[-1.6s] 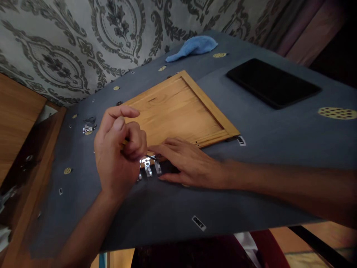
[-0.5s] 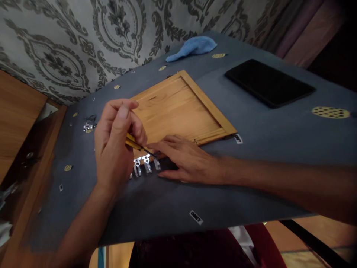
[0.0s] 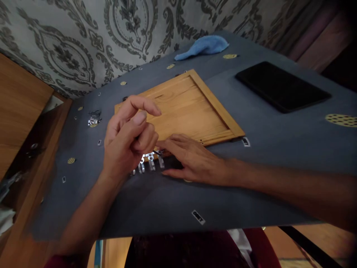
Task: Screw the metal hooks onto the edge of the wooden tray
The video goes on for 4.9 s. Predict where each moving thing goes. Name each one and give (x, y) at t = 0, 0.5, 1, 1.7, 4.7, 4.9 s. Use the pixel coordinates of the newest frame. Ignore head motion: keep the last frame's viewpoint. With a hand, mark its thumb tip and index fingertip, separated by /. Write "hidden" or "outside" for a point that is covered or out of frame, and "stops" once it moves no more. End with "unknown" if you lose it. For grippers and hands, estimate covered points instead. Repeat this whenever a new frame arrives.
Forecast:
yellow and black screwdriver: (146, 147) (148, 147) (148, 148) (144, 146) (136, 139) (136, 139)
left hand: (150, 108)/(161, 119) (151, 99)/(157, 114) (152, 102)/(160, 118) (137, 99)/(153, 115) (93, 127)/(89, 125) (93, 129)/(89, 126)
right hand: (163, 170)/(152, 146) (163, 170)/(152, 147) (162, 169)/(153, 146) (163, 169)/(153, 146) (165, 160)/(153, 151) (164, 160)/(153, 153)

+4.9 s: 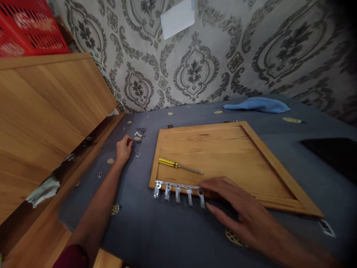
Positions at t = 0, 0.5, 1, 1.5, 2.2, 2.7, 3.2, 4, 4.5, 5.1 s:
silver metal hook: hidden hidden (151, 137) (207, 178) (224, 208) (222, 205) (218, 202) (215, 202) stops
right hand: (210, 202)/(198, 188) (210, 201)/(199, 189) (212, 201)/(201, 189) (221, 200)/(212, 196) (230, 224)/(233, 240) (220, 215)/(228, 228) (220, 212)/(223, 222) (234, 217)/(215, 203) stops

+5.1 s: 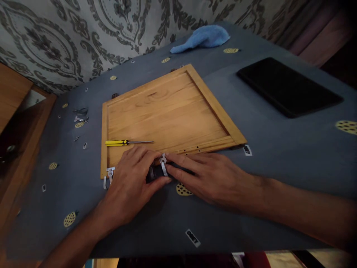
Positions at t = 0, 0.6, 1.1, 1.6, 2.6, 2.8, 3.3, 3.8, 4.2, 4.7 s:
left hand: (169, 176)/(165, 158) (167, 179)/(159, 157) (168, 176)/(163, 160) (167, 175)/(162, 161) (160, 185)/(154, 156) (156, 187)/(153, 163) (155, 181)/(150, 165) stops

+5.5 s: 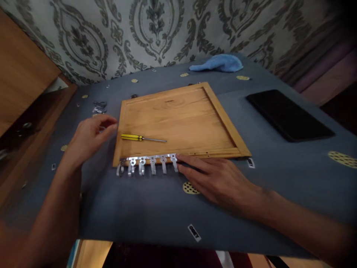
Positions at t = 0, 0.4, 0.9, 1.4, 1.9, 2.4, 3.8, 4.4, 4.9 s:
small screw: hidden hidden hidden hidden (121, 124) (173, 153) (177, 156) stops
left hand: (117, 126)/(118, 125) (95, 125)/(92, 124) (98, 129)/(95, 126) (98, 129)/(94, 129) (121, 125)/(119, 127) (172, 152)/(169, 154) (178, 157)/(174, 147) (181, 175)/(176, 159) (182, 174)/(173, 160)
right hand: (191, 173)/(178, 168) (197, 172)/(177, 169) (198, 170)/(176, 168) (194, 171)/(177, 168) (194, 175)/(176, 167) (191, 175)/(175, 166) (191, 175)/(174, 166) (190, 174)/(177, 167) (194, 168)/(179, 161)

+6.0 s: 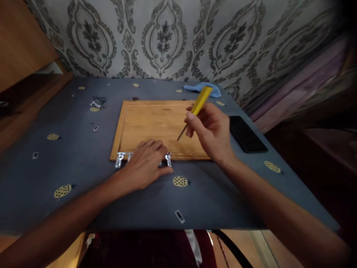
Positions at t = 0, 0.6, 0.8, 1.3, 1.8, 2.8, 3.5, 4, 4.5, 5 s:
yellow and black screwdriver: (193, 114) (199, 134) (198, 134) (195, 137) (178, 131) (176, 130) (177, 132) (180, 133) (180, 134) (178, 135)
right hand: (183, 114)/(187, 115) (196, 135)/(194, 137) (195, 136)/(193, 137) (190, 139)/(189, 139) (168, 136)/(175, 139) (173, 137)/(171, 132) (172, 139)/(176, 137) (175, 136)/(180, 136) (171, 140)/(179, 137) (172, 141)/(175, 137)

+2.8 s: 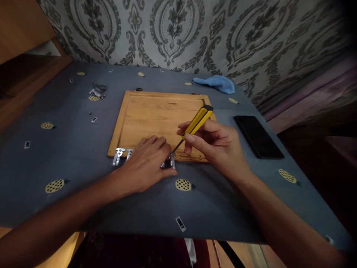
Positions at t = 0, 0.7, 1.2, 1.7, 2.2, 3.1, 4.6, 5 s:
yellow and black screwdriver: (191, 130) (193, 134) (197, 134) (196, 135) (194, 137) (188, 132) (183, 129) (188, 127)
right hand: (182, 137)/(179, 130) (180, 140)/(184, 137) (184, 136)/(189, 135) (179, 140)/(187, 137) (180, 141)/(183, 136) (181, 139)/(179, 130) (175, 135)/(176, 132) (180, 130)/(185, 129)

